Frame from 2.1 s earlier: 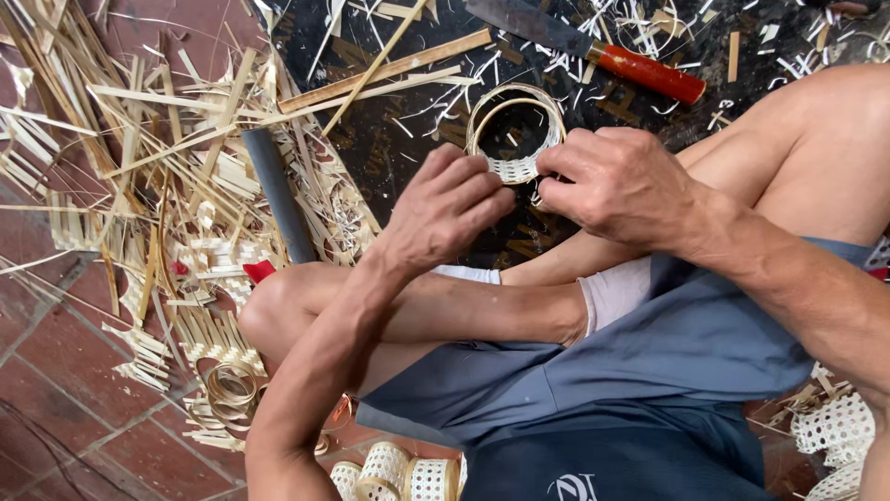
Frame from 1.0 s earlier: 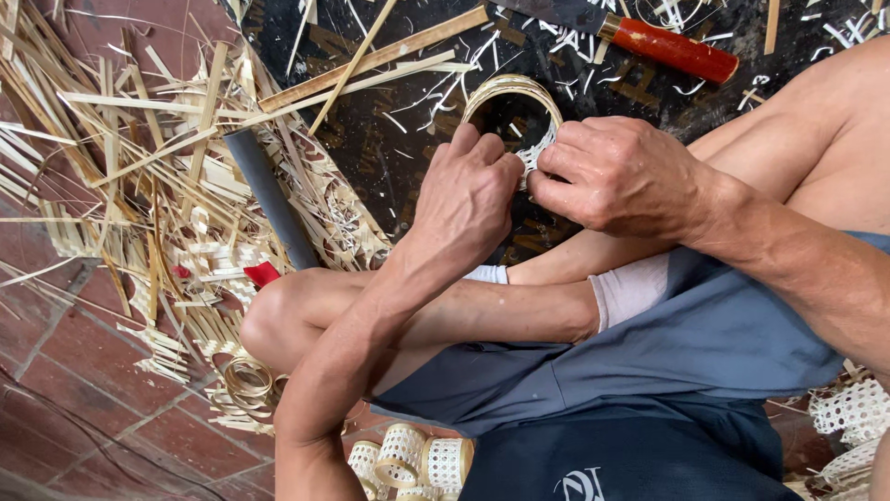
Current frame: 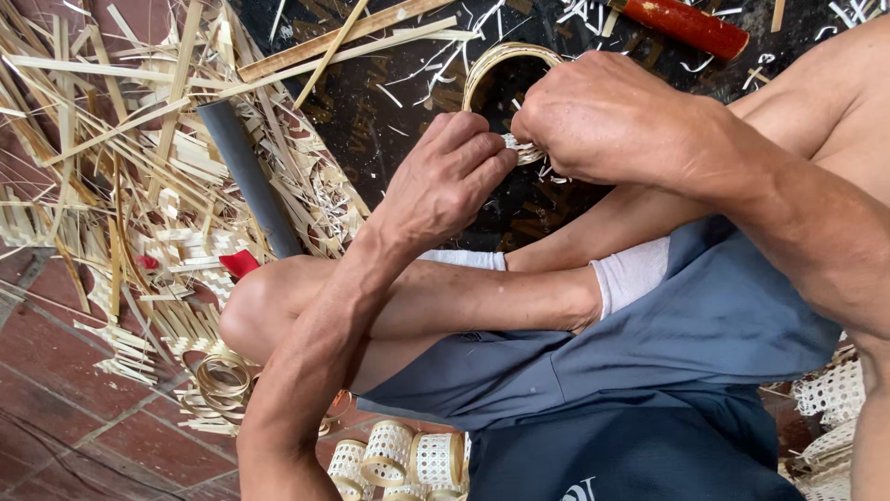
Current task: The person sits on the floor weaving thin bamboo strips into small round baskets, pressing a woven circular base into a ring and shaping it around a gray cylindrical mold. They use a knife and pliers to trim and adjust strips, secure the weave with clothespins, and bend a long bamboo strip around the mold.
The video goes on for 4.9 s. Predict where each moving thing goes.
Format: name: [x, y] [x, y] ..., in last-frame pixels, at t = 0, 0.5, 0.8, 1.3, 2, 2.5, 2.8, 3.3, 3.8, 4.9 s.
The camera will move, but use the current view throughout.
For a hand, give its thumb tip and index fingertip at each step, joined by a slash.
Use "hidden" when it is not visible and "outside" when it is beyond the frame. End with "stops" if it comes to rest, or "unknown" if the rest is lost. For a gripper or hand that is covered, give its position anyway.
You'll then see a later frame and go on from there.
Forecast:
small perforated bamboo basket: [516, 100] [519, 103] [524, 115] [530, 114] [525, 103] [526, 113] [526, 114] [525, 101] [528, 116] [524, 111]
left hand: [497, 183]/[510, 151] [503, 181]/[521, 149] [503, 189]/[520, 159] [500, 177]/[527, 151] [508, 174]/[520, 154] [496, 178]/[512, 152] [498, 180]/[510, 155] [520, 174]/[522, 153] [512, 193]/[514, 176] [519, 182]/[531, 158]
right hand: [558, 144]/[540, 140] [554, 137]/[544, 136] [517, 73]/[521, 60] [528, 57]/[540, 53] [576, 83]/[578, 87] [558, 154]/[548, 138] [567, 157]/[557, 145] [570, 139]/[567, 131] [577, 153]/[580, 153] [572, 159]/[574, 150]

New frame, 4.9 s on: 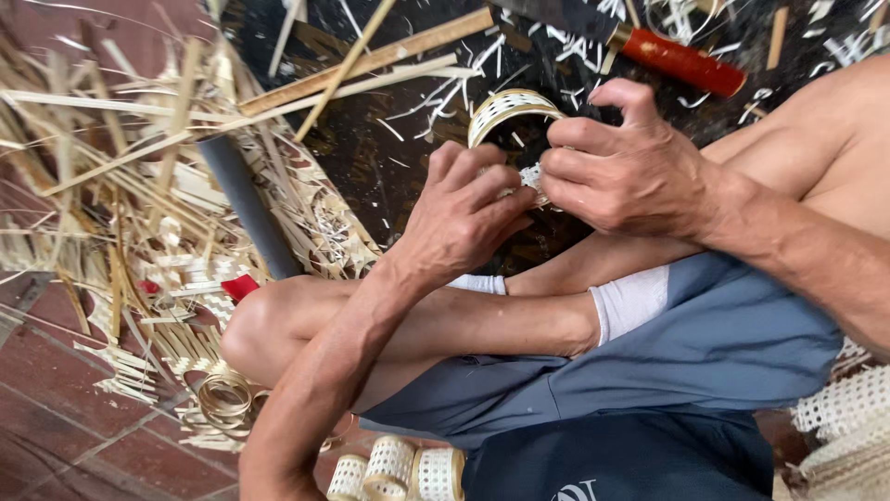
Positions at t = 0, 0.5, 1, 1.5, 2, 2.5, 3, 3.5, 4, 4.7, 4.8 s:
small perforated bamboo basket: [517, 145] [534, 135] [509, 140] [533, 158] [518, 155] [501, 131] [520, 147] [524, 168] [533, 208] [526, 276] [521, 275]
left hand: [514, 215]/[525, 193] [486, 190]/[482, 173] [561, 202]/[538, 183] [497, 132]/[488, 115] [470, 147]/[457, 106] [446, 122]/[452, 92] [482, 112]/[469, 109] [495, 139]/[495, 121] [503, 178]/[508, 137] [495, 245]/[493, 208] [490, 243]/[487, 208]
right hand: [567, 192]/[569, 185] [540, 197]/[559, 182] [544, 141]/[560, 110] [520, 113]/[552, 123] [528, 132]/[538, 99] [519, 83]/[535, 87] [532, 87]/[535, 78] [533, 118]/[550, 108] [540, 160]/[533, 129] [522, 231]/[506, 202] [524, 233]/[505, 199]

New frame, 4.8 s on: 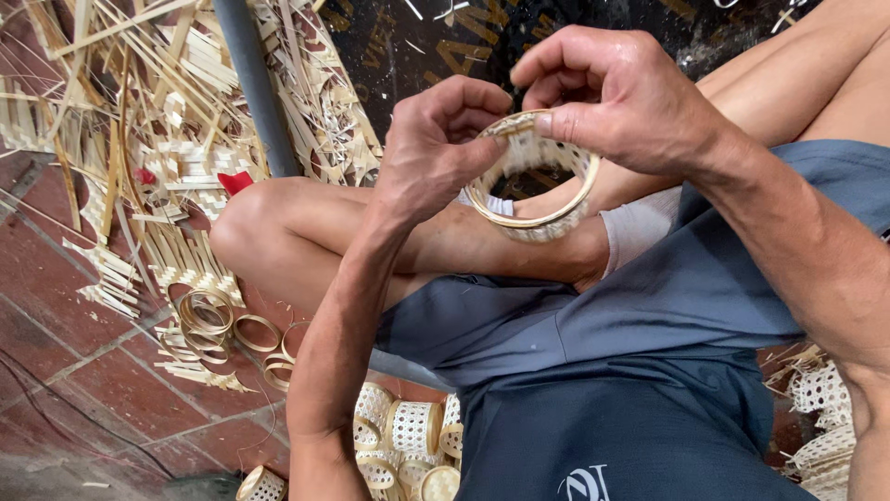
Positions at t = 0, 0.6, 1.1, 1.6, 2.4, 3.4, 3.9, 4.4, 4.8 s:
small perforated bamboo basket: [533, 177] [538, 200] [548, 231] [546, 239] [551, 87] [558, 53] [537, 61] [534, 66] [525, 65]
left hand: [504, 137]/[506, 97] [511, 272]/[506, 281] [511, 153]/[510, 137] [519, 154]/[522, 136] [495, 81]/[490, 58] [517, 61]/[520, 20] [499, 74]/[486, 37] [494, 93]/[481, 51] [480, 88]/[472, 44]
right hand: [542, 125]/[527, 86] [579, 277]/[591, 220] [563, 144]/[557, 134] [560, 170]/[578, 150] [559, 45]/[584, 34] outside outside unknown

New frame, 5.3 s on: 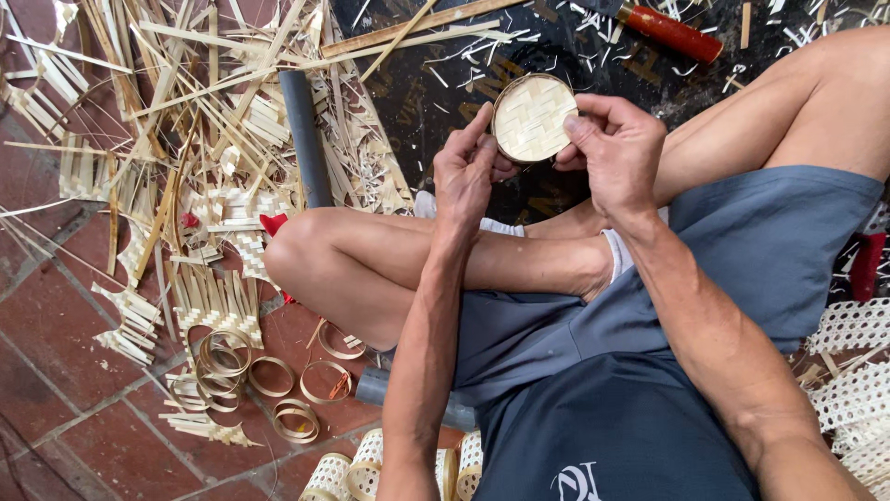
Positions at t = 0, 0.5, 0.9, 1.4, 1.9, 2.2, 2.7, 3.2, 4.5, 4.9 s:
left hand: [493, 137]/[488, 108] [495, 144]/[490, 113] [495, 146]/[492, 116] [494, 147]/[491, 116] [512, 153]/[493, 117] [518, 149]/[493, 111] [528, 153]/[489, 102] [517, 142]/[481, 93] [521, 140]/[482, 92] [511, 143]/[483, 95]
right hand: [567, 118]/[570, 101] [567, 123]/[571, 109] [569, 128]/[574, 114] [568, 128]/[573, 114] [564, 121]/[575, 107] [550, 129]/[564, 86] [532, 131]/[544, 84] [537, 131]/[538, 84] [536, 128]/[549, 68] [550, 108]/[550, 67]

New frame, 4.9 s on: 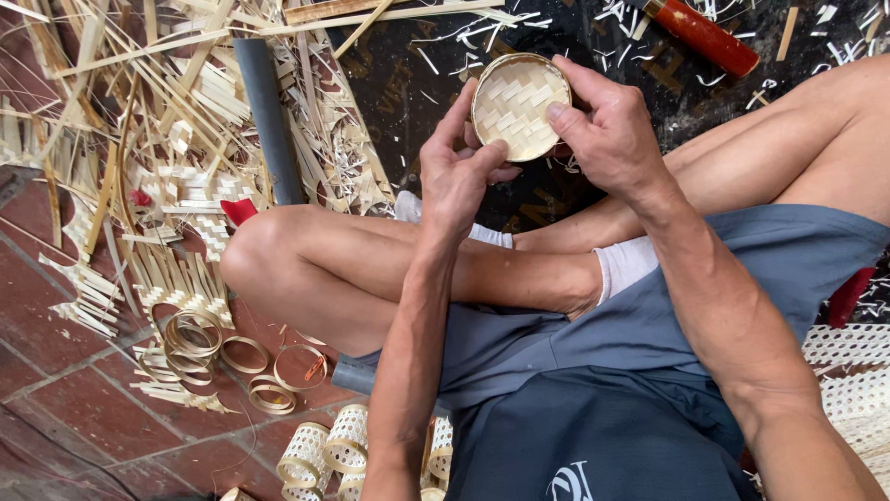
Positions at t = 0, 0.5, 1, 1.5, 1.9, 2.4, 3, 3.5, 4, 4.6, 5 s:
small perforated bamboo basket: [521, 107] [523, 99] [531, 111] [533, 118] [533, 118] [536, 121] [559, 106] [536, 121] [538, 125] [543, 123] [552, 121]
round woven bamboo base: [521, 109] [523, 102] [532, 113] [536, 120] [534, 120] [536, 125] [536, 124] [536, 124] [539, 128] [544, 126] [552, 124]
left hand: [503, 144]/[474, 81] [499, 127]/[483, 95] [525, 82]/[512, 48] [521, 86]/[507, 55] [526, 85]/[516, 64] [513, 80]/[509, 52] [513, 168]/[496, 151] [500, 138]/[485, 122] [505, 144]/[484, 124] [498, 116]/[494, 91] [510, 102]/[509, 83]
right hand: [550, 110]/[554, 57] [556, 107]/[566, 57] [538, 76]/[532, 50] [545, 84]/[531, 54] [546, 85]/[532, 56] [547, 81]/[531, 54] [587, 143]/[611, 97] [567, 126]/[569, 77] [556, 137]/[568, 77] [570, 90]/[569, 74] [579, 83]/[583, 66]

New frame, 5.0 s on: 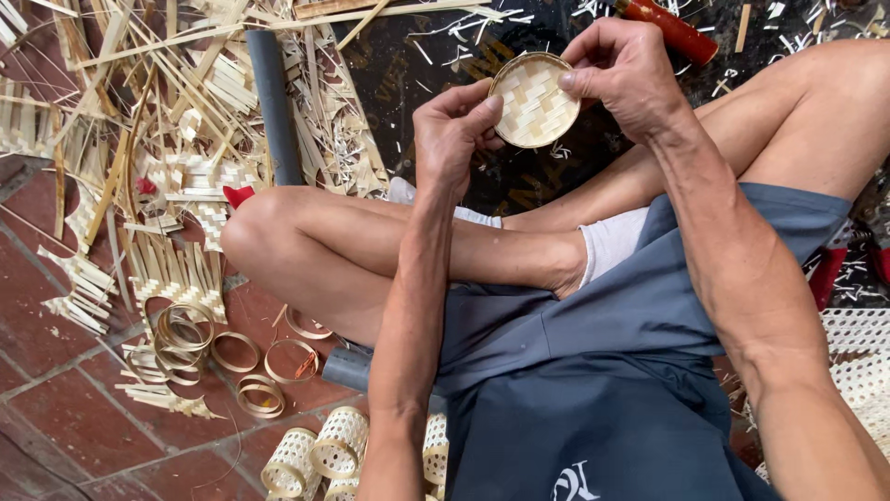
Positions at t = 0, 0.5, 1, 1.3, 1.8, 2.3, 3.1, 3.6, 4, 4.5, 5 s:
small perforated bamboo basket: [534, 100] [522, 63] [520, 107] [514, 89] stops
round woven bamboo base: [534, 102] [527, 138] [518, 109] [514, 89] stops
red-handled knife: [630, 7] [630, 7] [630, 7] [630, 7] outside outside outside [547, 92] [590, 106] [417, 247] [327, 33]
long yellow bamboo strip: [374, 13] [374, 13] [374, 13] [374, 13] outside [508, 12] outside outside [340, 156] [268, 80] [241, 191]
left hand: [497, 95]/[497, 81] [500, 149]/[494, 132] [490, 92]/[488, 86] [414, 65]/[396, 44] [355, 47]/[351, 48] [406, 112]/[410, 108] [475, 28]/outside [480, 43]/[478, 15] [441, 69]/[465, 36] [381, 245]/[397, 259] [347, 302]/[367, 309]
right hand: [560, 77]/[562, 62] [585, 109]/[594, 102] [548, 78]/[551, 70] [589, 56]/[591, 50] outside outside outside [553, 43]/[492, 11] [585, 84]/[555, 20] [431, 215]/[379, 183] [317, 24]/[295, 21]

